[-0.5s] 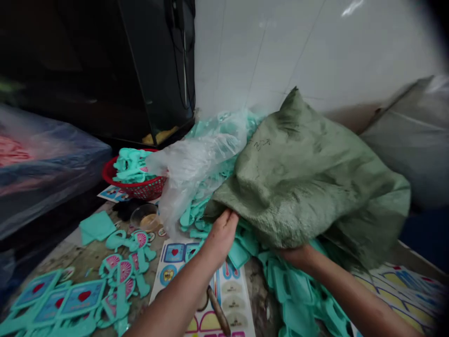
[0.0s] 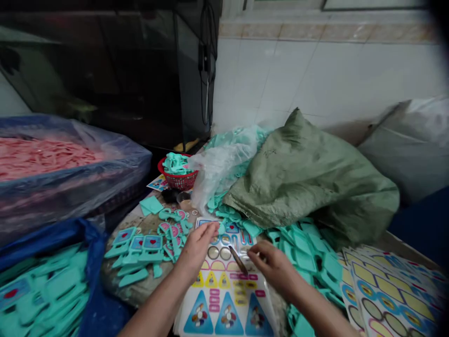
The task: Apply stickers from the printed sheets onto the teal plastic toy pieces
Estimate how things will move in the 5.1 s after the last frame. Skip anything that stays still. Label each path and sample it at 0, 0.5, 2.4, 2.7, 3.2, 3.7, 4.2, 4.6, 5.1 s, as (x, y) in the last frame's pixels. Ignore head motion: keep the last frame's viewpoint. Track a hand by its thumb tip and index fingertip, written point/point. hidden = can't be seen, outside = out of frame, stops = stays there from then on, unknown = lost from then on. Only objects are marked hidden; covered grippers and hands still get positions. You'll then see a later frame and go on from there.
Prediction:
printed sticker sheet: (224, 273) (226, 276) (221, 287) (221, 287) (221, 274) (220, 308) (217, 297) (217, 297) (202, 304)
teal toy monitor piece: hidden hidden (282, 262) (202, 325) (173, 327) (187, 325) (196, 299) stops
blue heart sticker: (205, 227) (203, 229) (197, 236) (197, 236) (198, 231) (198, 249) (202, 246) stops
blue heart sticker: (218, 227) (218, 227) (218, 227) (218, 231) (218, 238) (218, 247) hidden hidden hidden
blue heart sticker: (232, 227) (232, 231) (227, 237) (227, 237) (226, 233) (228, 253) hidden hidden hidden
left hand: (218, 223)/(222, 225) (196, 316)/(203, 312) outside (190, 336)/(206, 306) (166, 310)/(178, 295) (182, 306)/(192, 293) (192, 284)/(200, 273) (192, 284)/(201, 272) (193, 285)/(202, 276)
right hand: (251, 250)/(251, 255) (260, 274)/(256, 275) (296, 277)/(290, 284) outside (230, 282)/(228, 269) (229, 278)/(225, 277) (217, 247)/(217, 250) (215, 250)/(216, 255) (206, 238)/(216, 247)

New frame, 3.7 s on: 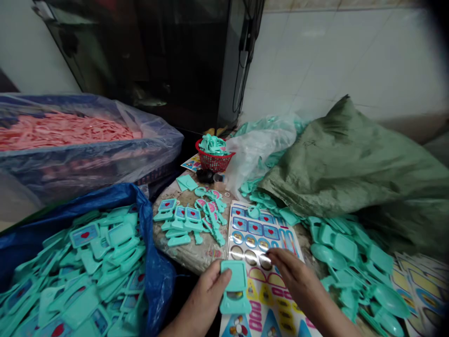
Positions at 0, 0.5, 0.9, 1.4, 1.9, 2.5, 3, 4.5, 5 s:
printed sticker sheet: (265, 279) (260, 269) (260, 269) (257, 268) (250, 290) stops
teal toy monitor piece: (234, 286) (238, 268) (239, 268) (238, 270) (238, 269) (239, 282) (240, 283) (91, 277) (63, 308)
blue heart sticker: (240, 224) (239, 224) (239, 224) (241, 222) (246, 251) (238, 268) (239, 270) (96, 267) (62, 300)
left hand: (232, 268)/(237, 261) (238, 252)/(240, 246) (237, 253)/(241, 245) (239, 254)/(243, 249) (229, 247)/(239, 245) (221, 252)/(244, 258) (228, 258)/(243, 259) (82, 253)/(93, 248) (171, 212)/(163, 200)
right hand: (271, 255)/(264, 254) (253, 227)/(252, 230) (251, 230)/(252, 234) (248, 215)/(257, 225) (258, 251)/(264, 261) (252, 272)/(259, 280) (251, 274)/(258, 281) unknown

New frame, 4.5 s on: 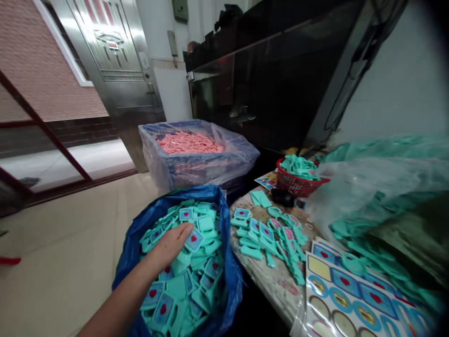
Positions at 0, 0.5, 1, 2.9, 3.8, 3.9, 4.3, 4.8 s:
teal toy monitor piece: (191, 245) (175, 256) (175, 256) hidden hidden hidden hidden hidden
blue heart sticker: (194, 240) (175, 251) (175, 251) hidden hidden hidden hidden hidden
teal toy wand with round head: (354, 266) (354, 266) (354, 266) (347, 258) outside outside (307, 318) (331, 315)
left hand: (197, 226)/(198, 225) (250, 221)/(241, 207) (266, 227)/(261, 220) (245, 266)/(250, 261) (329, 312)/(329, 276) outside/(362, 324) (315, 302)/(315, 303) (342, 300)/(336, 297)

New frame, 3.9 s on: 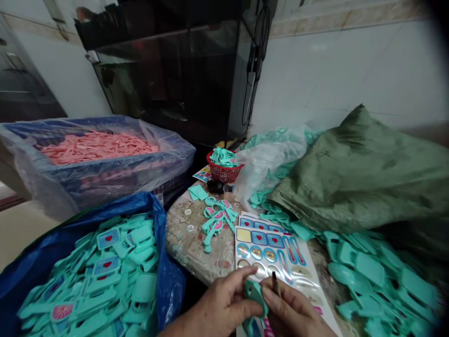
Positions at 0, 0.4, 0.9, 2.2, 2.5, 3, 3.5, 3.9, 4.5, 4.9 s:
teal toy wand with round head: (255, 300) (229, 286) (245, 272) (247, 273) (247, 274) (246, 273) (249, 274) (246, 284) (239, 285) (228, 295)
blue heart sticker: (259, 238) (259, 238) (259, 238) (259, 238) (259, 238) (259, 240) (302, 221) (251, 265) (263, 272) (261, 281)
left hand: (260, 306)/(259, 268) (232, 269)/(235, 269) (249, 257)/(249, 255) (253, 259)/(250, 260) (253, 259)/(250, 260) (252, 261)/(251, 259) (252, 261)/(251, 260) (238, 255)/(245, 258) (232, 263)/(240, 263) (237, 273)/(239, 267)

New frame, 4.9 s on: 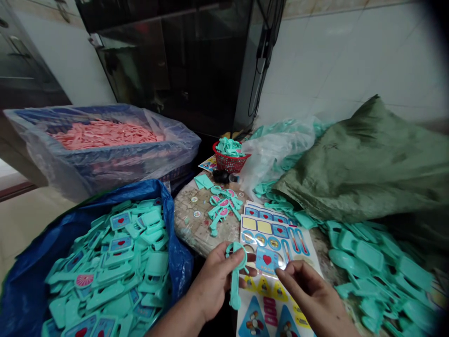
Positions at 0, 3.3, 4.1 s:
blue heart sticker: (267, 260) hidden (272, 295)
teal toy monitor piece: hidden (281, 301) (271, 309)
left hand: (245, 251)/(246, 247) (289, 305)/(290, 276) (280, 329)/(285, 286)

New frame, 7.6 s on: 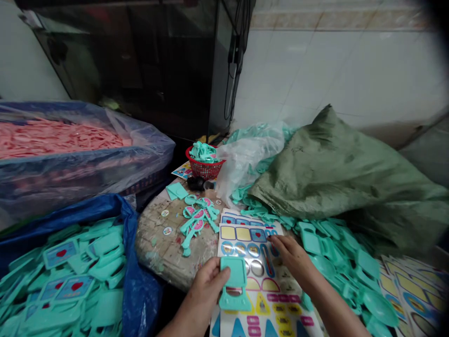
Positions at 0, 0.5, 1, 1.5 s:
teal toy monitor piece: (234, 283) (232, 271) stops
blue heart sticker: (258, 235) (258, 235) (258, 235) (276, 224)
left hand: (234, 268)/(235, 268) (235, 257)/(232, 259) (236, 257)/(234, 256) (236, 258)/(235, 256)
right hand: (274, 237)/(268, 241) (272, 239)/(272, 243) (266, 238)/(271, 243) (289, 233)/(290, 241)

